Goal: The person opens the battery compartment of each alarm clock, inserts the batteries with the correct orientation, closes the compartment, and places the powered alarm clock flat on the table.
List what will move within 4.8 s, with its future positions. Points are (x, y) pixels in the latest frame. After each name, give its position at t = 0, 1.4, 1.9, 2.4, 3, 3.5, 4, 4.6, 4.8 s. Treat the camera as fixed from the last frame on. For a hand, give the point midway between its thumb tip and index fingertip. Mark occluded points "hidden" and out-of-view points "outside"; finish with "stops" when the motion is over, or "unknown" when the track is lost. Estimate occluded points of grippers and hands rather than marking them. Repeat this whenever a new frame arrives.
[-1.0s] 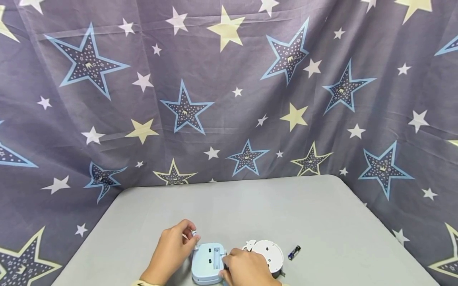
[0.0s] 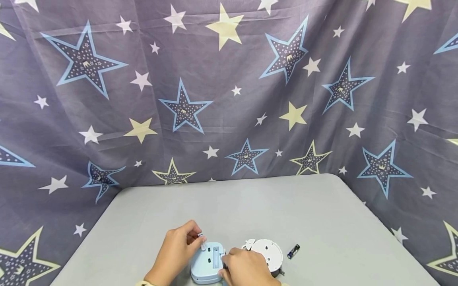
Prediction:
white battery: (203, 242) (210, 244) (213, 246) (214, 248) (216, 252) (216, 254) stops
left hand: (198, 236) (206, 239) (209, 242) (211, 243) (213, 246) stops

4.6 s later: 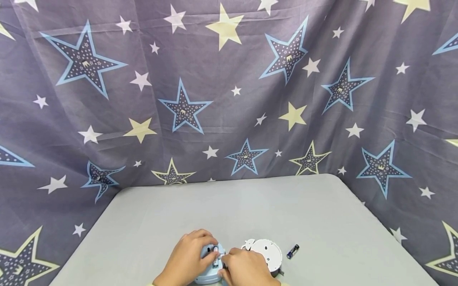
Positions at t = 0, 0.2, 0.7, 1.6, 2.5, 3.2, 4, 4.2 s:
left hand: (213, 247) (212, 248) (210, 261) stops

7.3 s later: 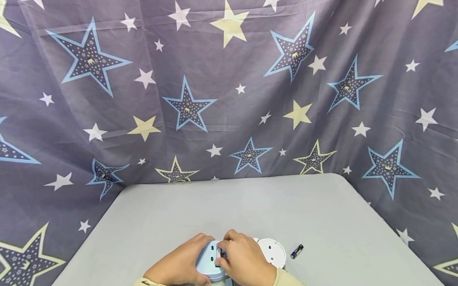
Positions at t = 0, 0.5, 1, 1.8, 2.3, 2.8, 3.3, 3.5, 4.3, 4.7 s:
right hand: (211, 252) (211, 253) (211, 253) (211, 254) (211, 254) (211, 255) (212, 257) (212, 257) (214, 257) (215, 267)

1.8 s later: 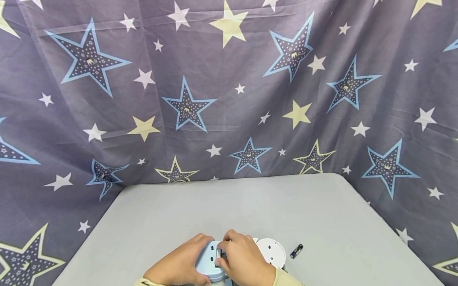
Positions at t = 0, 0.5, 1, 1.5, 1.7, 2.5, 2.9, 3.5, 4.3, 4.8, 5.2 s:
right hand: (211, 254) (211, 254) (211, 255) (212, 257) (212, 257) (214, 257) (215, 267) (218, 280) outside outside outside

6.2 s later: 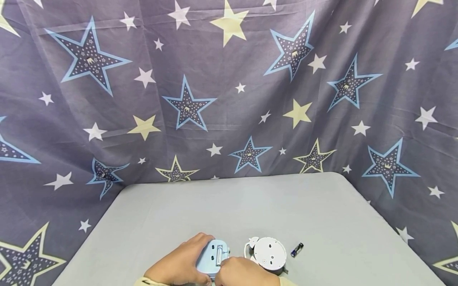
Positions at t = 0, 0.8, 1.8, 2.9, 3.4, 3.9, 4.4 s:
right hand: outside outside (215, 260) (216, 256) (215, 261) stops

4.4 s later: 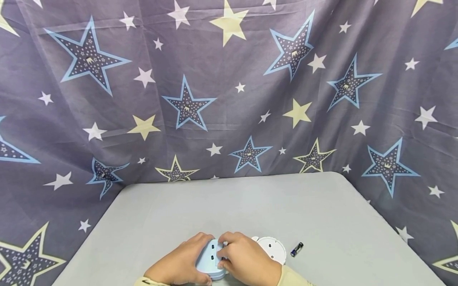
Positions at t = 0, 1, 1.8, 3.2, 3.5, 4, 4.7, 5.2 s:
right hand: (213, 259) (213, 257) (214, 252) (218, 262) (218, 264) (222, 266) (229, 263) (238, 264)

